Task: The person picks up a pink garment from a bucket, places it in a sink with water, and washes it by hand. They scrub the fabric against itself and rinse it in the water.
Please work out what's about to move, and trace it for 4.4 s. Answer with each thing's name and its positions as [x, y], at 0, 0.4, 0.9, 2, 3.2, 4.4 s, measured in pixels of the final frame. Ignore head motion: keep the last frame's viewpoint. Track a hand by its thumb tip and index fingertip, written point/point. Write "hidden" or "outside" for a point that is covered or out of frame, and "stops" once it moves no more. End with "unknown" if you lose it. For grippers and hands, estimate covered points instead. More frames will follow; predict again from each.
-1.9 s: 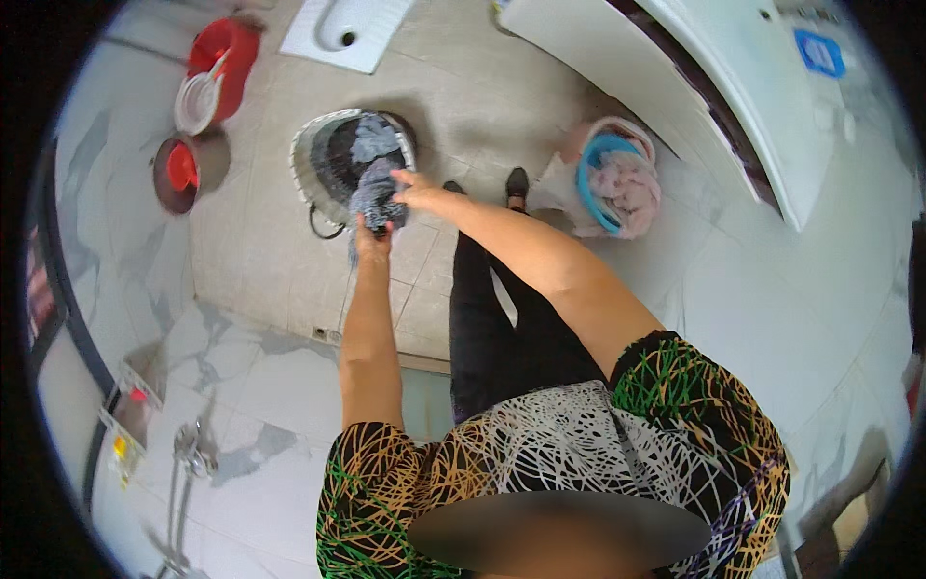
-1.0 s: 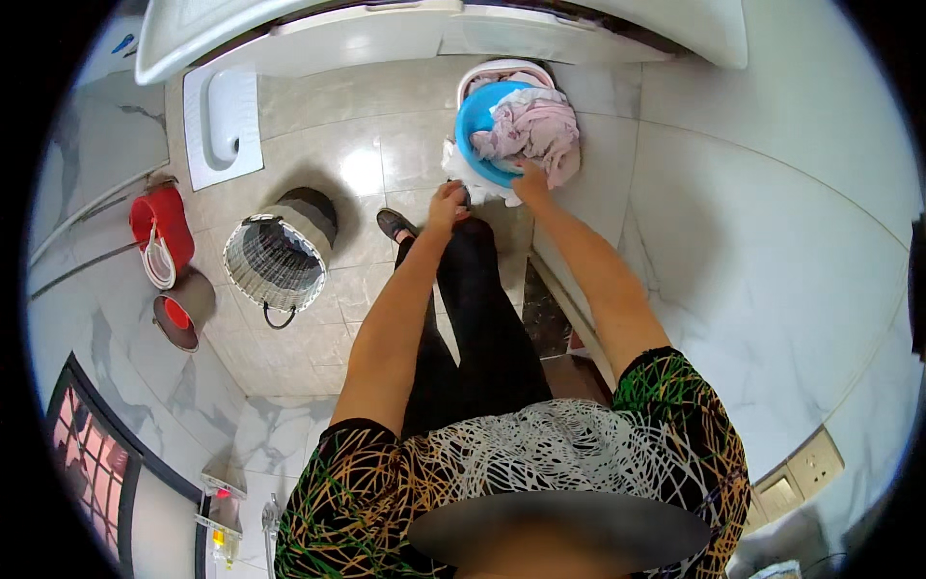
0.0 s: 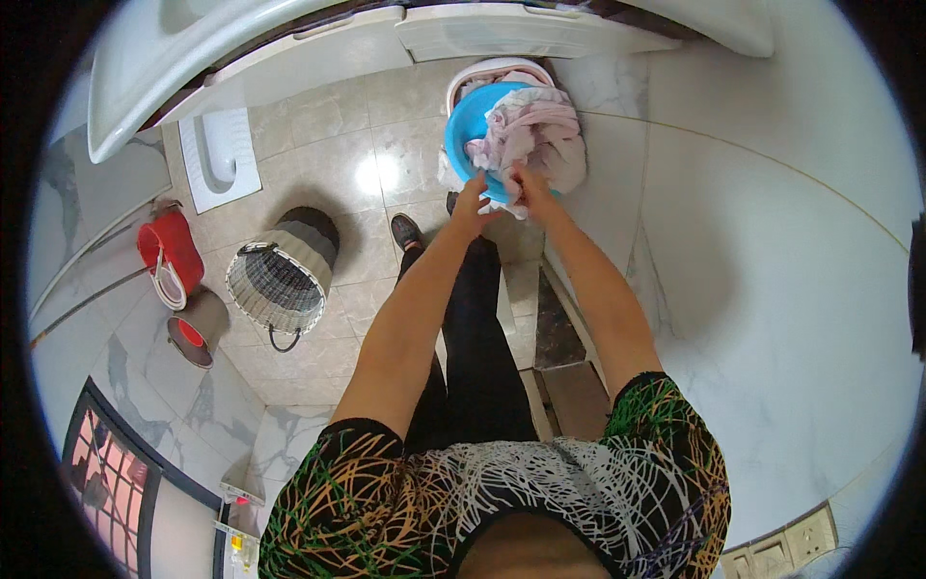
pink patterned garment: [521, 140] [446, 243] [479, 343] [333, 127] [304, 53] [181, 215]
left hand: [480, 171]/[484, 176] [438, 182]/[450, 191] [499, 286]/[501, 286] [208, 16]/outside [294, 15]/outside [342, 130]/[313, 78]
right hand: [510, 169]/[505, 169] [449, 281]/[435, 281] [498, 233]/[475, 231] outside outside [361, 141]/[353, 76]

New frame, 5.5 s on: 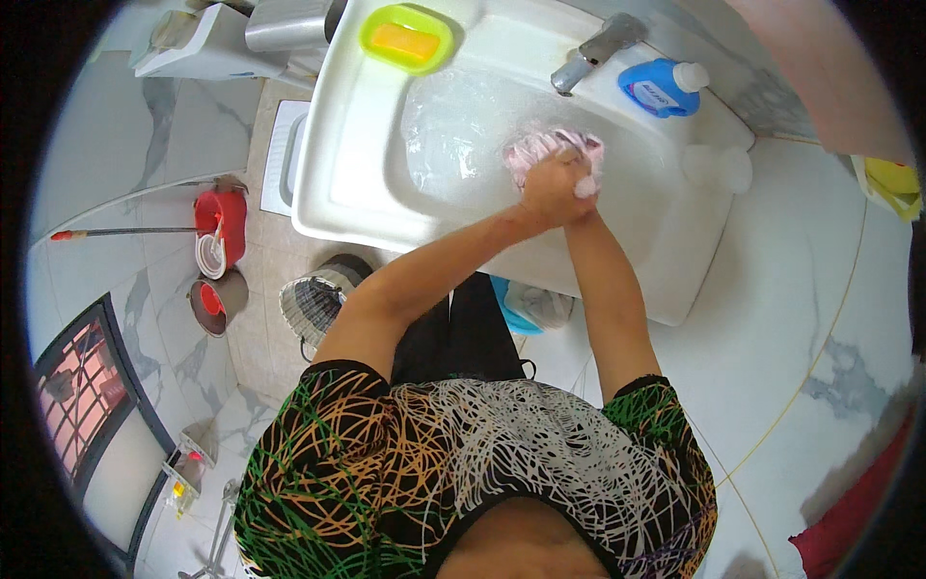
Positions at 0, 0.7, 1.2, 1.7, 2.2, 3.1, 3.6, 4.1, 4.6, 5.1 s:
pink patterned garment: [550, 151] [514, 144] [517, 148] [508, 167] [509, 173] [497, 170] [495, 176] [507, 162] [507, 153] [500, 181]
left hand: [591, 186]/[581, 167] [487, 124]/[476, 90] [568, 179]/[569, 156] [510, 128]/[500, 125] [503, 151]/[507, 125] [499, 123]/[490, 123] [495, 162]/[494, 129] [519, 168]/[516, 128] [517, 184]/[524, 157] [480, 166]/[472, 150]
right hand: [565, 131]/[545, 122] [562, 154]/[564, 155] [548, 123]/[522, 121] [522, 140]/[505, 143] [524, 152]/[532, 147] [518, 148]/[515, 150] [506, 163]/[507, 135] [519, 155]/[528, 121] [521, 152]/[537, 123] [532, 170]/[546, 164]

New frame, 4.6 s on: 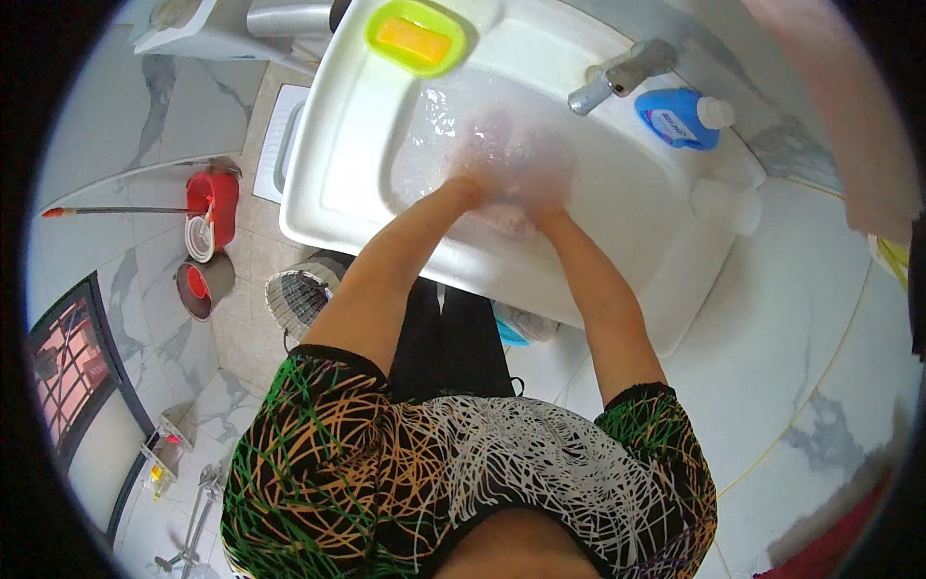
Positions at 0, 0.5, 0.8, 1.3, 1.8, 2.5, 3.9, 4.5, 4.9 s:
pink patterned garment: [506, 171] [498, 197] [499, 204] [517, 211] [526, 220] [497, 221] [518, 200] [517, 201] [502, 206]
left hand: [516, 201]/[523, 175] [480, 182]/[472, 166] [477, 192]/[469, 186] [485, 217]/[484, 211] [499, 244]/[494, 231] [478, 205]/[478, 201] [484, 162]/[490, 152] [506, 233]/[524, 210] [506, 242]/[518, 213]
right hand: [521, 170]/[537, 142] [529, 188]/[543, 182] [540, 199]/[546, 194] [577, 211]/[572, 214] [575, 213]/[563, 219] [547, 208]/[537, 207] [600, 184]/[595, 183] [580, 183]/[575, 173] [563, 207]/[553, 186]

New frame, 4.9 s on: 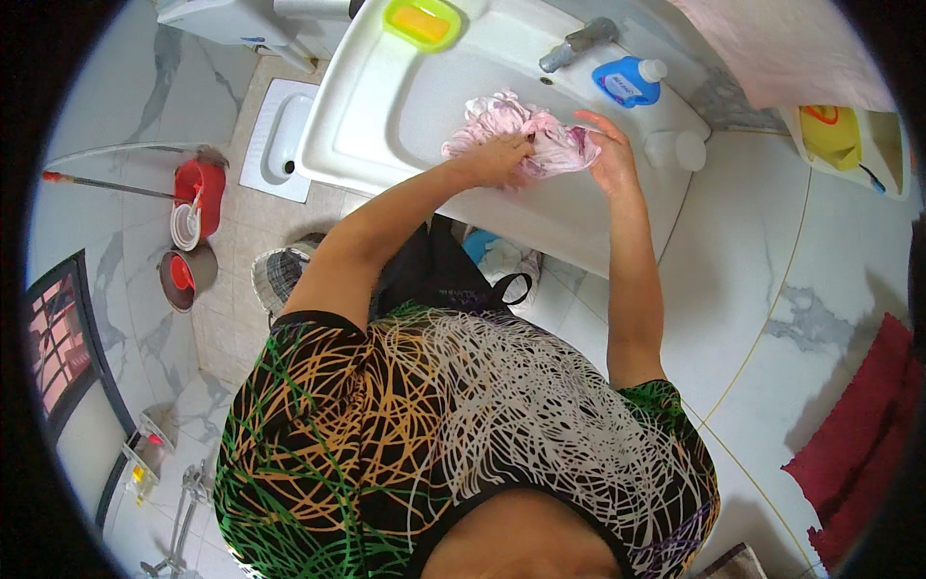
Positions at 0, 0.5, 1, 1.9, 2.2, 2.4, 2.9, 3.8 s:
pink patterned garment: [518, 135] [528, 152] [563, 167] [596, 106] [654, 95] [654, 102] [556, 126] [534, 129]
left hand: [522, 174]/[537, 144] [510, 149]/[521, 124] [577, 166]/[573, 152] [570, 48]/[567, 41] outside outside [536, 103]/[551, 91] [507, 126]/[509, 119]
right hand: [589, 136]/[579, 113] [579, 159]/[563, 153] [575, 164]/[578, 173] [715, 121]/[715, 110] [793, 117]/[797, 102] [812, 120]/[818, 107] [594, 127]/[594, 101] [556, 135]/[550, 122]

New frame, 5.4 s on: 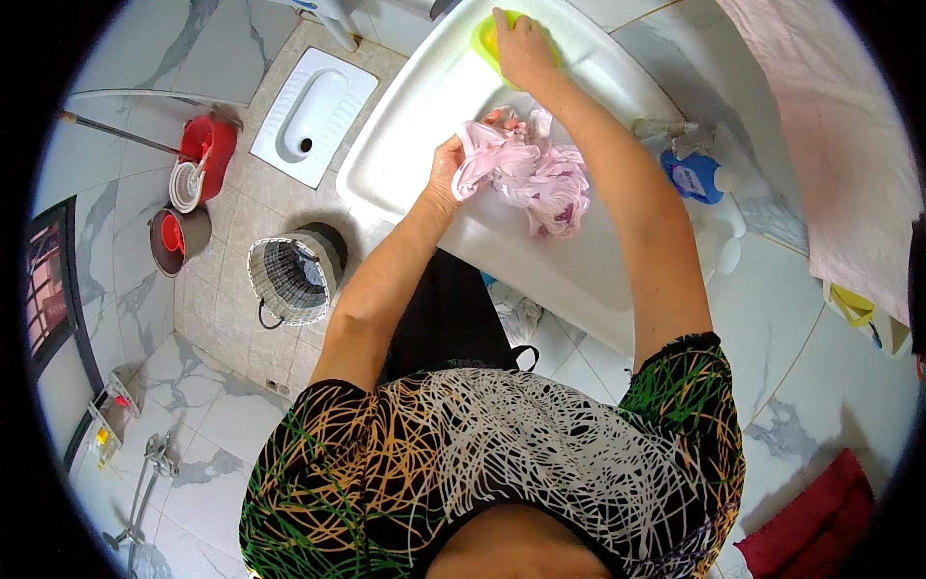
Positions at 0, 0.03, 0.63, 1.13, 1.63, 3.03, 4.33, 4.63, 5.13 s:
pink patterned garment: [530, 171] [526, 171] [556, 167] [560, 152] [562, 142] [594, 167] [564, 157] [582, 173] [596, 178]
yellow soap bar: [493, 43] [489, 44] [494, 135] [563, 162] hidden [588, 199] [557, 182] [596, 140] [588, 152]
left hand: [474, 126]/[503, 117] [469, 128]/[498, 118] [496, 132]/[524, 126] [533, 113]/[561, 104] [627, 166]/[616, 145] [590, 151]/[597, 151] [567, 135]/[585, 135] [579, 169]/[577, 168] [608, 157]/[620, 137]
right hand: [511, 38]/[504, 18] [509, 35]/[501, 13] [488, 142]/[492, 119] [572, 126]/[562, 120] [590, 150]/[587, 144] [621, 155]/[604, 148] [588, 138]/[594, 128] [597, 129]/[598, 121] [595, 133]/[584, 120]

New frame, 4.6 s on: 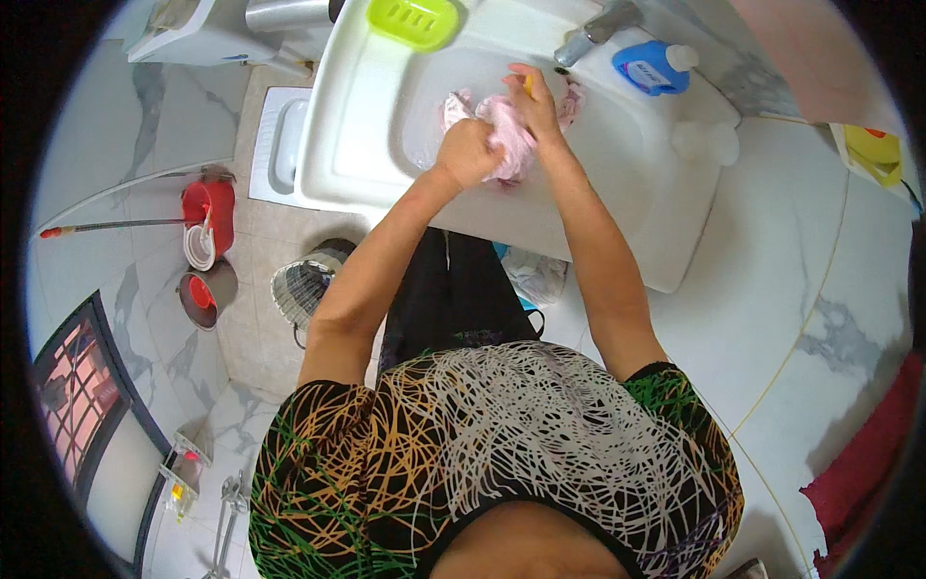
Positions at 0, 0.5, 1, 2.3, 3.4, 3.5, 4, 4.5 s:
pink patterned garment: [502, 135] [506, 139] [447, 117] [486, 170] [490, 119] [503, 123] [509, 139] [473, 144]
yellow soap bar: [528, 88] [515, 107] [499, 128] [498, 102] [426, 33] stops
left hand: [496, 133]/[497, 131] [508, 110]/[510, 83] [427, 80]/[466, 68] [442, 132]/[486, 122] [492, 116]/[495, 91] [501, 132]/[500, 95] [473, 121]/[463, 103] [573, 201]/[562, 183]
right hand: [506, 80]/[508, 70] [494, 88]/[473, 80] [489, 102]/[493, 86] [488, 64]/[517, 50] [506, 123]/[491, 121] [517, 138]/[507, 124] [559, 148]/[552, 143] [517, 158]/[523, 124]

